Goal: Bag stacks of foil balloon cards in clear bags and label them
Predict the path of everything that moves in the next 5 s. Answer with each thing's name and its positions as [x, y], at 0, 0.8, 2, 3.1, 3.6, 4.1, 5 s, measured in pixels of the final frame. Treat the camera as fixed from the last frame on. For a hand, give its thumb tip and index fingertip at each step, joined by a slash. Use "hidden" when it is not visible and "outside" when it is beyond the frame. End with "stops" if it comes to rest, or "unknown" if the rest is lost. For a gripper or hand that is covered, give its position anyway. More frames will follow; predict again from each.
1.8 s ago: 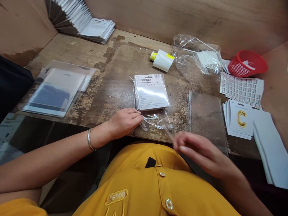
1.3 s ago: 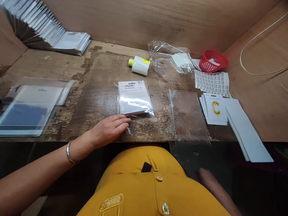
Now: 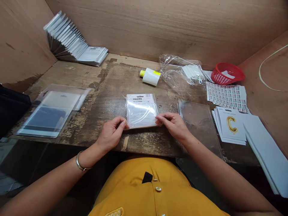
roll of yellow labels: [150, 76] [150, 76] [151, 78] [150, 85] [151, 86] [152, 80] [151, 77]
yellow label sticker: hidden hidden [155, 71] [156, 73] [157, 74] [172, 63] [142, 110]
left hand: [126, 122]/[126, 126] [123, 115]/[123, 113] [149, 67]/[147, 71] [154, 73]/[155, 74] [154, 73]/[156, 74] [149, 70]/[146, 70] [136, 127]/[141, 120]
right hand: [157, 116]/[156, 121] [154, 113]/[155, 114] [154, 70]/[159, 69] [156, 75]/[155, 72] [156, 75]/[157, 70] [178, 65]/[177, 67] [142, 107]/[145, 110]

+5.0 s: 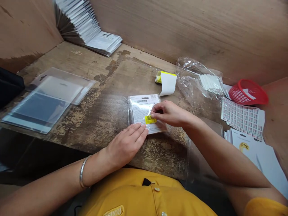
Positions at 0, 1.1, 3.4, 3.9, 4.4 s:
bagged stack of balloon cards: [146, 113] [141, 110] hidden hidden hidden
yellow label sticker: [150, 119] [142, 117] hidden hidden hidden
left hand: [141, 139]/[148, 131] [134, 133]/[128, 121] unknown
right hand: [151, 116]/[154, 119] [144, 117]/[150, 117] [55, 153]/[56, 142] [131, 146]/[133, 148] [120, 72]/[119, 59]

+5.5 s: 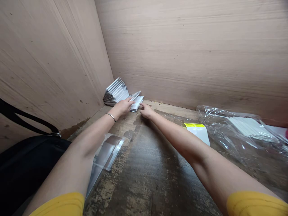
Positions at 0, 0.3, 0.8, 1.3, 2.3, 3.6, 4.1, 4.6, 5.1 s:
stack of gold C balloon cards: [135, 101] [136, 100] [136, 101] [142, 87] [186, 194] stops
small stack of gold C balloon cards: hidden hidden hidden [136, 108] [136, 108] [140, 103] [139, 114] stops
left hand: [132, 106]/[135, 103] [134, 108]/[136, 103] [135, 109]/[136, 105] [134, 97]/[132, 82] [156, 150]/[161, 145] [144, 115]/[145, 111] [111, 90]/[105, 83] [108, 93]/[110, 83] [109, 85]/[110, 79]
right hand: [139, 111]/[138, 105] [140, 114]/[137, 106] [140, 116]/[136, 109] [155, 93]/[151, 96] [171, 153]/[166, 150] [139, 103]/[136, 103] [140, 110]/[139, 111] stops

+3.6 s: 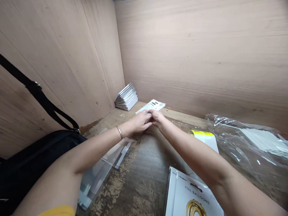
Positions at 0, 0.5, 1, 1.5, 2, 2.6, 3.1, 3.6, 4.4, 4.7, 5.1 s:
stack of gold C balloon cards: [194, 199] [194, 199] [194, 199] [194, 199] [194, 199] [194, 199] [194, 199] [194, 199] outside outside outside
small stack of gold C balloon cards: [151, 107] [148, 118] [148, 117] [149, 117] [154, 117] [151, 118] [158, 124] hidden hidden hidden hidden
left hand: [152, 119]/[154, 115] [123, 95]/[118, 87] [120, 96]/[122, 88] [123, 90]/[124, 84] [149, 126]/[151, 123] [125, 95]/[124, 96] [134, 121]/[133, 116] [175, 205]/[169, 188] outside/[204, 215] outside outside/[212, 208]
right hand: [148, 108]/[145, 107] [148, 114]/[147, 115] [148, 114]/[147, 115] [149, 114]/[147, 114] [153, 115]/[150, 113] [151, 118]/[150, 115] [155, 124]/[152, 120] outside/[217, 202] outside outside outside

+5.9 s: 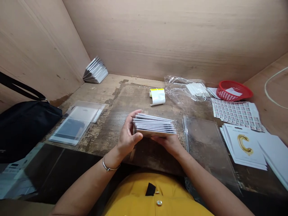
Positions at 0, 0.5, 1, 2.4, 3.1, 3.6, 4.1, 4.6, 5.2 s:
stack of gold C balloon cards: [155, 125] [155, 122] [154, 126] [153, 133] [152, 131] [155, 142] [168, 156] outside outside
clear plastic bag: hidden hidden hidden hidden hidden [207, 145] [207, 145] [205, 145] [163, 137]
left hand: [142, 131]/[140, 110] [151, 132]/[146, 117] [155, 134]/[153, 124] [147, 139]/[151, 131] [151, 135]/[150, 128] [159, 140]/[158, 133] [179, 152]/[174, 146] [206, 164]/[204, 159] [158, 151]/[163, 146]
right hand: [152, 137]/[153, 128] [151, 137]/[153, 125] [156, 136]/[153, 124] [157, 138]/[156, 124] [155, 138]/[151, 129] [165, 134]/[174, 121] [185, 152]/[181, 146] outside outside

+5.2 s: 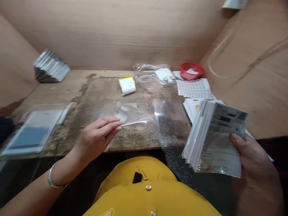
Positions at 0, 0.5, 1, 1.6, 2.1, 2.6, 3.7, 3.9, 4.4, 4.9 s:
stack of gold C balloon cards: [217, 139] [130, 139] [126, 144] [126, 143] [123, 143] [122, 143] [122, 139] [119, 140] [118, 138] [117, 137]
clear plastic bag: [127, 119] [103, 114] [104, 114] [101, 114] [102, 110] [101, 108] [102, 102] [99, 105] [101, 109] [100, 114]
left hand: [119, 130]/[124, 126] [109, 131]/[109, 128] [109, 127]/[109, 128] [108, 124]/[109, 127] [109, 123]/[115, 118] [108, 125]/[115, 119] [94, 125]/[95, 122] [90, 131]/[90, 129] [92, 136]/[91, 130] [98, 144]/[95, 142]
right hand: [226, 131]/[220, 126] [129, 130]/[128, 128] [122, 134]/[124, 134] [122, 134]/[125, 133] [120, 134]/[118, 122] [119, 133]/[117, 118] [121, 128]/[124, 110] [117, 129]/[121, 110] [115, 128]/[118, 112] [117, 127]/[119, 114]

